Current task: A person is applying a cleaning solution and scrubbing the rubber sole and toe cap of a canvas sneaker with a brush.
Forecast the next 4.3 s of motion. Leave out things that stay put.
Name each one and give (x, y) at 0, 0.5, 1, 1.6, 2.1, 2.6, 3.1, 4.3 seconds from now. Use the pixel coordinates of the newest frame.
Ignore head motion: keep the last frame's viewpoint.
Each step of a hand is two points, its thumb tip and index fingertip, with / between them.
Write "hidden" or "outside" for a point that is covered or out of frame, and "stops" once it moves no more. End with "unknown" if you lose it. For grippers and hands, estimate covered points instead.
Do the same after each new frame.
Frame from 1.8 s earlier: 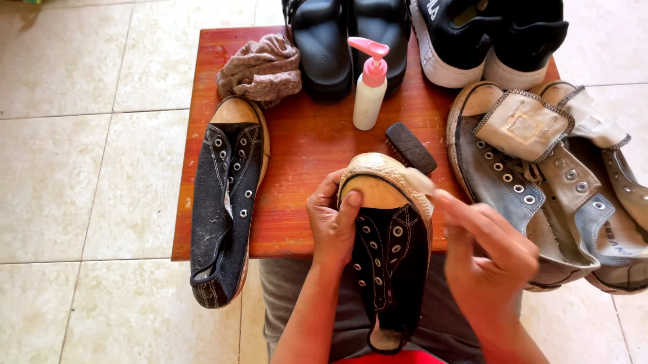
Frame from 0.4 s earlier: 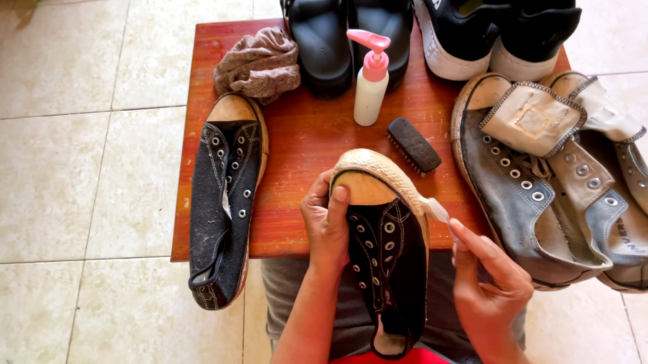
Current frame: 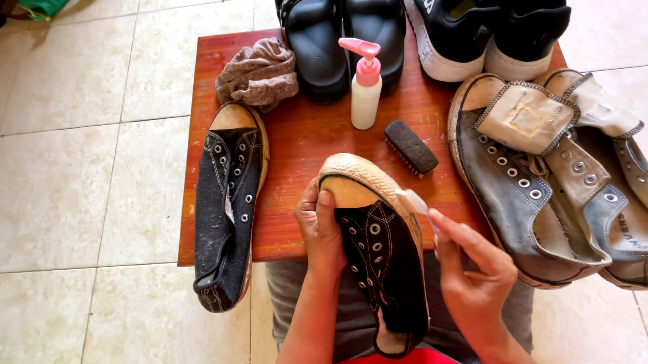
toothbrush: (428, 213) (423, 207) (419, 199) (421, 199) (406, 183) (392, 179) (395, 183) (426, 221)
left hand: (326, 190)/(341, 183) (329, 194)/(346, 178) (338, 198)/(352, 185) (341, 205)/(353, 183) (351, 209)/(360, 186) (360, 216)/(366, 190) (353, 212)/(362, 187) (327, 194)/(343, 183)
right hand: (438, 231)/(430, 216) (435, 224)/(424, 210) (433, 216)/(424, 202) (436, 216)/(422, 205) (430, 206)/(407, 188) (425, 191)/(398, 179) (425, 198)/(400, 183) (438, 239)/(426, 223)

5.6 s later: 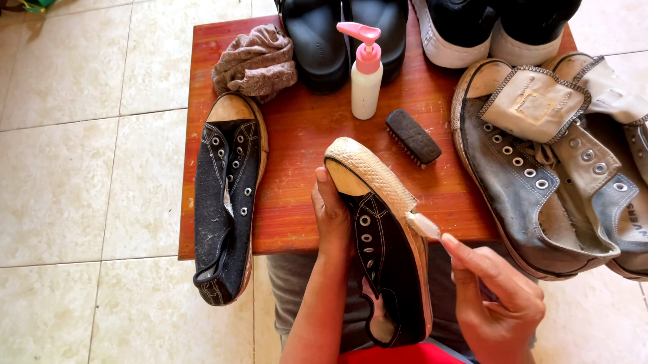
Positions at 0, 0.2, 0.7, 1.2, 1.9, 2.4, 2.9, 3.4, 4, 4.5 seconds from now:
black canvas sneaker: (388, 241) (387, 240) (389, 224) (393, 227) (381, 224) stops
toothbrush: (442, 239) (422, 200) (431, 205) (433, 206) (405, 178) (414, 189) (425, 198) (444, 203) (443, 176) (437, 206)
left hand: (319, 169)/(347, 175) (320, 168)/(348, 175) (317, 143)/(355, 148) (337, 158)/(353, 147) (313, 160)/(340, 149) (316, 159)/(340, 155) (321, 158)/(343, 152) (324, 157)/(345, 150) (324, 155)/(348, 148) (322, 157)/(347, 153)
right hand: (453, 250)/(447, 234) (446, 220)/(435, 204) (447, 230)/(437, 209) (442, 231)/(437, 210) (424, 207)/(419, 175) (433, 218)/(425, 195) (439, 224)/(432, 204) (456, 216)/(452, 200) (454, 188)/(446, 179) (445, 216)/(444, 203)

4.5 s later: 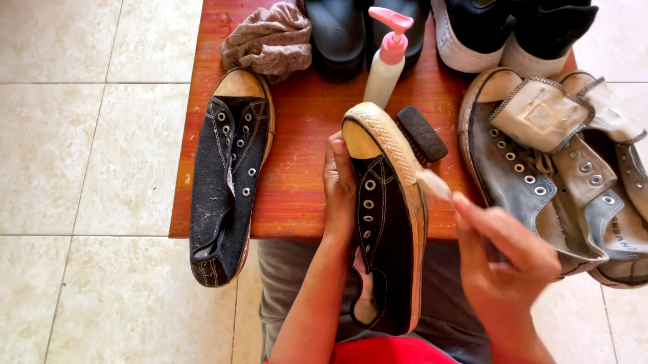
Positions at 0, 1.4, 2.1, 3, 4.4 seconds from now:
toothbrush: (452, 200) (445, 213) (458, 220) (444, 208) (448, 172)
right hand: (458, 211)/(460, 197) (447, 230)/(448, 210) (461, 233)/(467, 216) (446, 227)/(446, 210) (460, 190)/(459, 176)

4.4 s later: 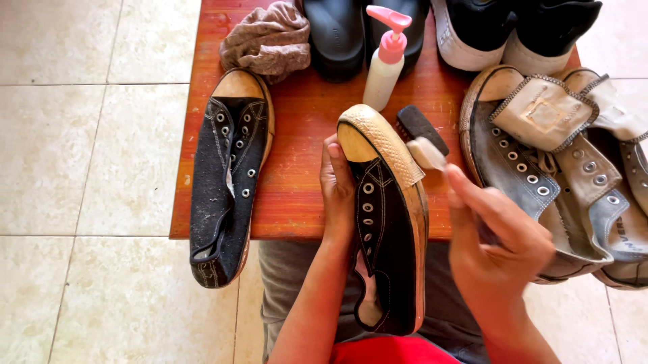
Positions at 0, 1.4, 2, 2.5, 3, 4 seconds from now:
toothbrush: (447, 171) (442, 219) (448, 240) (450, 242) (449, 233) (441, 203)
right hand: (458, 189)/(457, 176) (454, 234)/(446, 218) (462, 254)/(457, 238) (461, 257)/(454, 243) (457, 250)/(455, 234) (443, 225)/(440, 201)

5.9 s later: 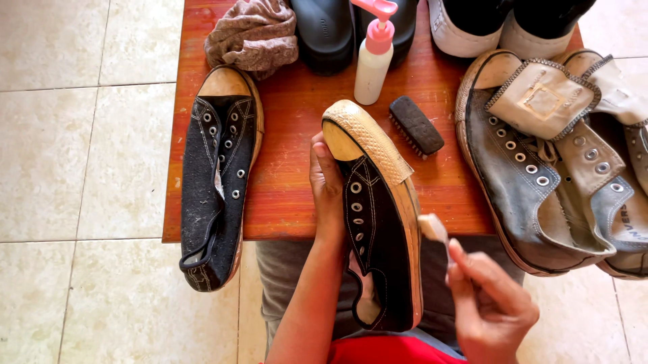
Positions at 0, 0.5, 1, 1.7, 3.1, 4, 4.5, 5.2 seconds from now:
toothbrush: (447, 246) (457, 222) (444, 49) (435, 58) (489, 207) (470, 197) stops
white bottle with pink pump: (374, 63) (374, 63) (374, 63) (394, 91) (452, 199) (441, 193) stops
left hand: (318, 145)/(343, 137) (318, 146)/(344, 137) (314, 143)/(343, 133) (313, 145)/(341, 135) (320, 128)/(342, 113) (326, 126)/(348, 115) (327, 129)/(349, 120) (329, 129)/(352, 119)
right hand: (446, 265)/(455, 243) (452, 244)/(460, 219) (392, 71)/(412, 39) (388, 71)/(425, 24) (421, 200)/(459, 173) (409, 187)/(427, 161) (406, 185)/(419, 160) (406, 182)/(422, 161)

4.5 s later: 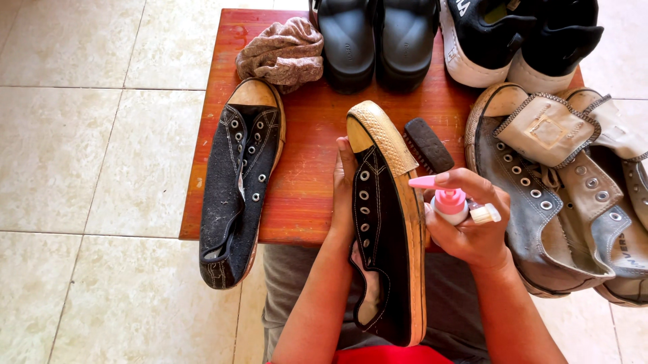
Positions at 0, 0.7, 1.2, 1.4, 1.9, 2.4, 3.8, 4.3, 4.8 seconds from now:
black canvas sneaker: (389, 220) (389, 221) (387, 225) (386, 225) (387, 224) (388, 223) (382, 223) (380, 225) (376, 226)
toothbrush: (479, 214) (480, 213) (480, 81) (445, 60) (397, 59) (479, 214) (440, 235) (432, 257) (429, 267)
white bottle with pink pump: (450, 208) (451, 207) (433, 111) (411, 93) (398, 86) stops
left hand: (347, 144)/(366, 137) (350, 143)/(370, 136) (335, 145)/(367, 146) (331, 144)/(363, 147) (334, 146)/(362, 142) (335, 148)/(362, 146) (330, 150)/(360, 151) stops
right hand: (422, 200)/(436, 176) (421, 197)/(438, 178) (423, 82)/(453, 50) (400, 65)/(425, 51) (379, 72)/(408, 43) (469, 234)/(488, 213) (453, 262)/(445, 237) (444, 277)/(438, 257) (437, 284)/(430, 266)

